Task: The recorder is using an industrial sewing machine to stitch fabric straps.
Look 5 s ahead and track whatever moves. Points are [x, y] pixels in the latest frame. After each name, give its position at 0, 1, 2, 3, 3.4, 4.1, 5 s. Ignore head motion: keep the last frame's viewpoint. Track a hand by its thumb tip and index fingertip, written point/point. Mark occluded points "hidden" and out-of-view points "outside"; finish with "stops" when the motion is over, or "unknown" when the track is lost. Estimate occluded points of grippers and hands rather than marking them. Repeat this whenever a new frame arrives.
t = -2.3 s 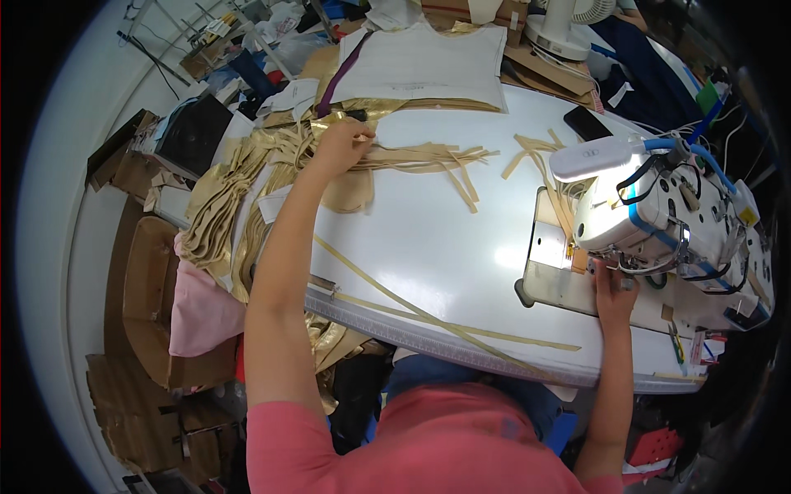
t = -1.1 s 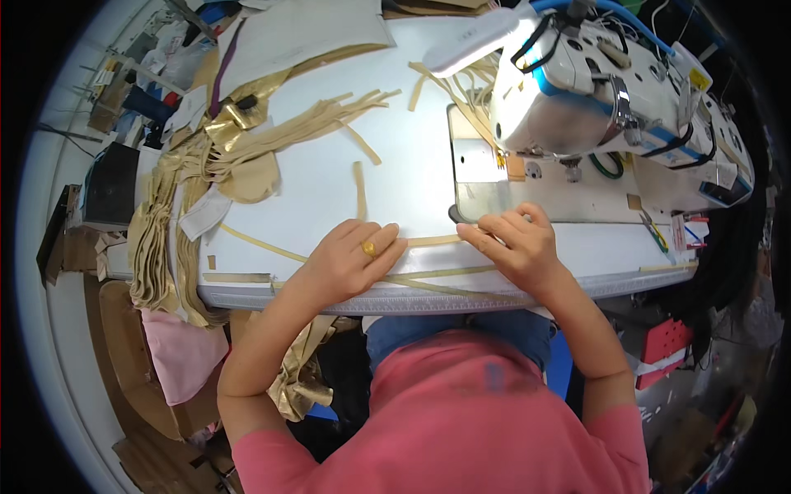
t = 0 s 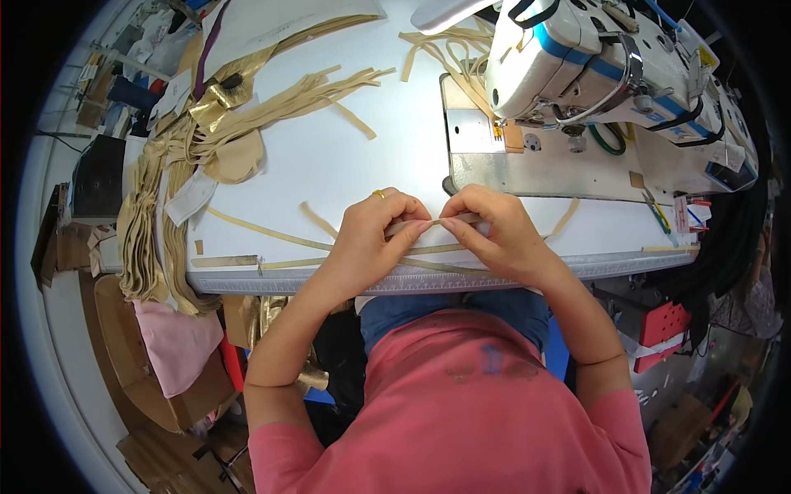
beige fabric strap: [436, 222] [457, 216] [471, 205] [471, 172] [478, 175] [482, 148] [481, 145]
left hand: [423, 228]/[420, 220] [449, 225]/[445, 216] [459, 207]/[459, 200] [460, 156]/[464, 145] [470, 178]/[477, 168] [472, 152]/[481, 142] [473, 147]/[480, 138]
right hand: [448, 227]/[451, 220] [463, 218]/[460, 212] [481, 206]/[483, 204] [503, 196]/[494, 175] [501, 195]/[495, 174] [510, 173]/[501, 147] [540, 157]/[539, 160]

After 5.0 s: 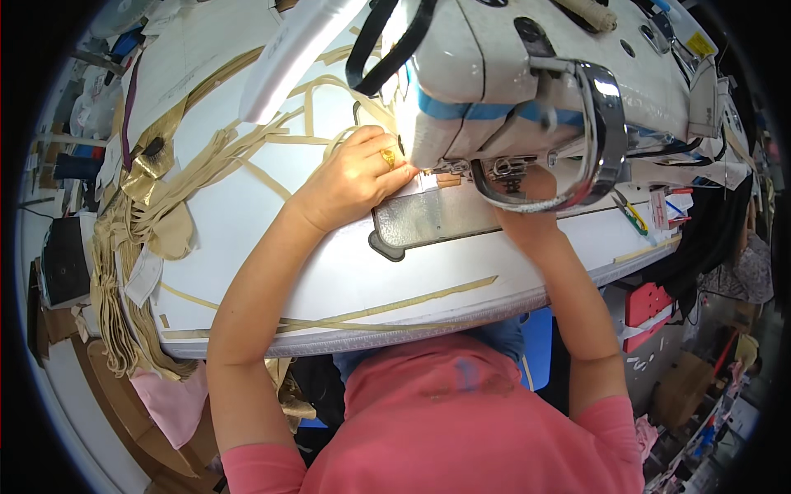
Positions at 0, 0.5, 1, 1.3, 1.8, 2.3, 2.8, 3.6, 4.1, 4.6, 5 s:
beige fabric strap: [418, 170] [422, 170] [422, 166] [422, 165] [418, 162] [418, 152] [401, 115] [347, 96] stops
beige fabric strap: hidden hidden hidden hidden hidden hidden hidden [176, 195] [224, 210] [345, 272] [345, 279]
left hand: [403, 182]/[409, 171] [403, 182]/[411, 172] [404, 178]/[414, 167] [404, 179]/[416, 167] [404, 171]/[413, 163] [407, 167]/[412, 160] [373, 119]/[388, 104] [171, 200]/[169, 193] [226, 230]/[227, 229] [324, 287]/[322, 283] [328, 280]/[324, 274]
right hand: [485, 178]/[484, 181] [487, 161]/[490, 176] [485, 157]/[485, 170] [485, 160]/[490, 173] [482, 170]/[482, 166] [484, 163]/[486, 161] [487, 158]/[486, 162] [487, 153]/[478, 153] [405, 238]/[386, 219] [364, 273]/[362, 268] [362, 277]/[351, 270]

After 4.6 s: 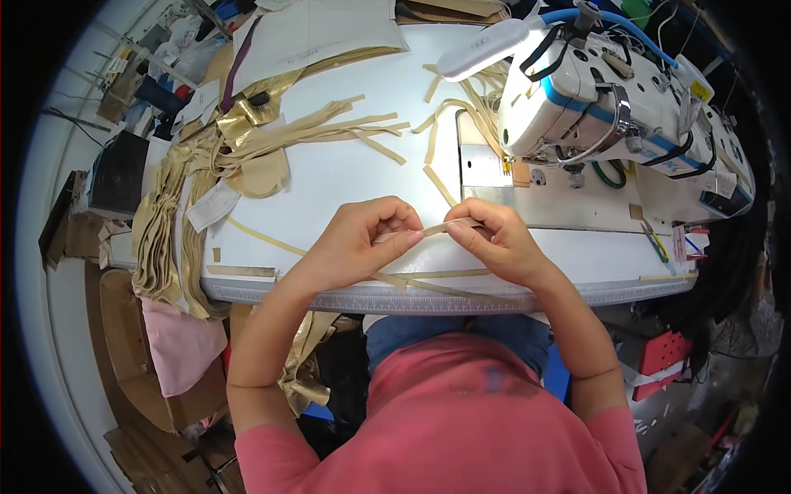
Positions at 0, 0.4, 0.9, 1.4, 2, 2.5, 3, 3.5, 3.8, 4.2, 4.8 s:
beige fabric strap: [434, 230] [440, 230] [451, 230] [451, 219] [450, 222] [497, 197] [501, 187] [504, 185] [508, 184] [514, 162] [508, 162]
left hand: [413, 238]/[411, 236] [422, 230]/[420, 224] [445, 232]/[441, 225] [449, 227]/[450, 221] [430, 220]/[433, 216] [484, 195]/[479, 194] [488, 189]/[481, 187] [481, 199]/[486, 192] [475, 205]/[490, 194] [484, 180]/[494, 173] [475, 180]/[482, 174]
right hand: [451, 233]/[446, 232] [457, 226]/[446, 222] [462, 234]/[457, 224] [466, 225]/[465, 220] [466, 230]/[466, 227] [516, 232]/[516, 221] [510, 221]/[502, 201] [508, 218]/[502, 202] [507, 218]/[502, 200] [514, 206]/[507, 183] [512, 204]/[507, 179]

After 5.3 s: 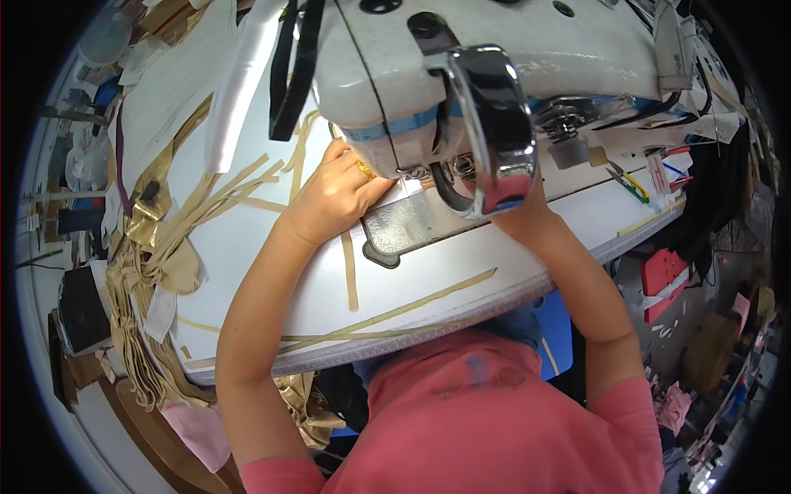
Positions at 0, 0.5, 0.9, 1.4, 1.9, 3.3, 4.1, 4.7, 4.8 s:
beige fabric strap: [397, 179] [397, 177] [397, 176] [392, 172] [380, 162] [309, 134] stops
beige fabric strap: hidden hidden hidden hidden hidden [318, 276] [366, 270] [375, 277] [376, 278]
left hand: [381, 185]/[386, 179] [383, 183]/[392, 173] [383, 187]/[390, 179] [385, 180]/[390, 172] [379, 175]/[378, 170] [314, 287]/[313, 280] [355, 277]/[350, 271] [370, 283]/[363, 269] [373, 283]/[366, 269]
right hand: [463, 176]/[473, 179] [466, 166]/[475, 171] [465, 163]/[473, 169] [477, 164]/[474, 167] [466, 164]/[462, 154] [351, 291]/[328, 252] [375, 264]/[370, 260] [383, 271]/[385, 262] [384, 270]/[388, 262]

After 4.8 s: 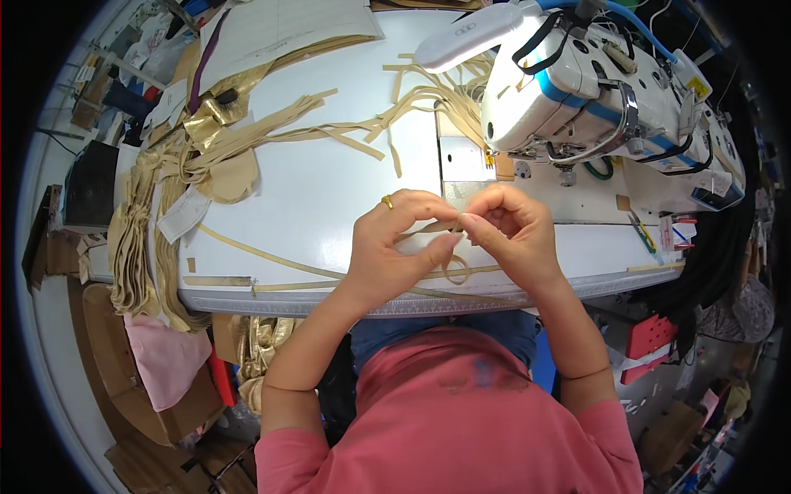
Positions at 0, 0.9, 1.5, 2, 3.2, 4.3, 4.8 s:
beige fabric strap: [455, 227] [477, 224] [475, 226] [475, 219] [472, 196] [473, 174] [469, 174]
left hand: [450, 231]/[450, 216] [468, 235]/[468, 224] [466, 233]/[466, 224] [472, 212]/[466, 209] [460, 202]/[474, 189] [461, 173]/[471, 164] [457, 175]/[465, 167]
right hand: [465, 222]/[469, 217] [483, 224]/[489, 223] [481, 225]/[488, 226] [488, 217]/[492, 219] [490, 215]/[486, 198] [496, 197]/[492, 174] [509, 201]/[509, 190]

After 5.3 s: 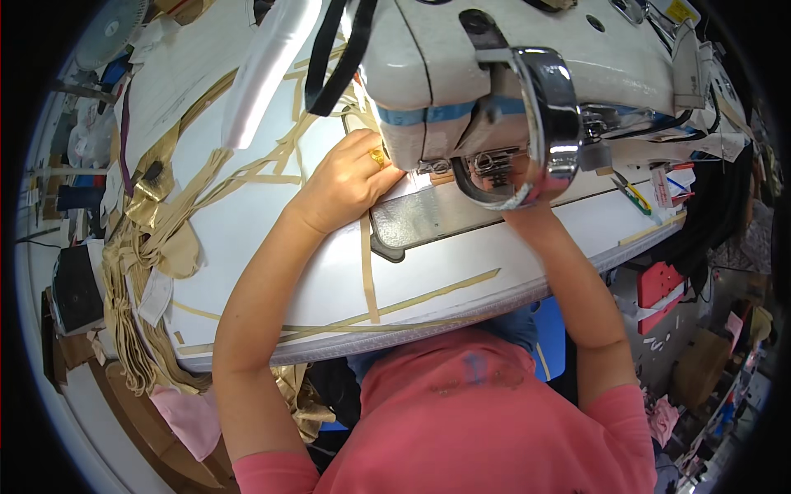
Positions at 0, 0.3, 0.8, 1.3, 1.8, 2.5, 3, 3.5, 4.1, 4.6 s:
beige fabric strap: [405, 172] [409, 171] [405, 164] [406, 160] [397, 134] [329, 99] stops
beige fabric strap: hidden hidden hidden hidden hidden hidden [158, 244] [284, 286] [368, 261] [378, 254]
left hand: [392, 181]/[400, 169] [398, 183]/[400, 174] [396, 174]/[400, 165] [395, 171]/[395, 165] [395, 158]/[397, 150] [152, 238]/[150, 231] [154, 245]/[152, 242] [301, 274]/[313, 268] [349, 267]/[357, 258] [355, 263]/[355, 258]
right hand: [472, 160]/[474, 169] [475, 159]/[477, 167] [484, 159]/[481, 167] [482, 168]/[486, 169] [480, 153]/[479, 157] [485, 148]/[483, 148] [485, 145]/[478, 146] [370, 267]/[343, 233] [387, 259]/[388, 258] [396, 251]/[397, 247]

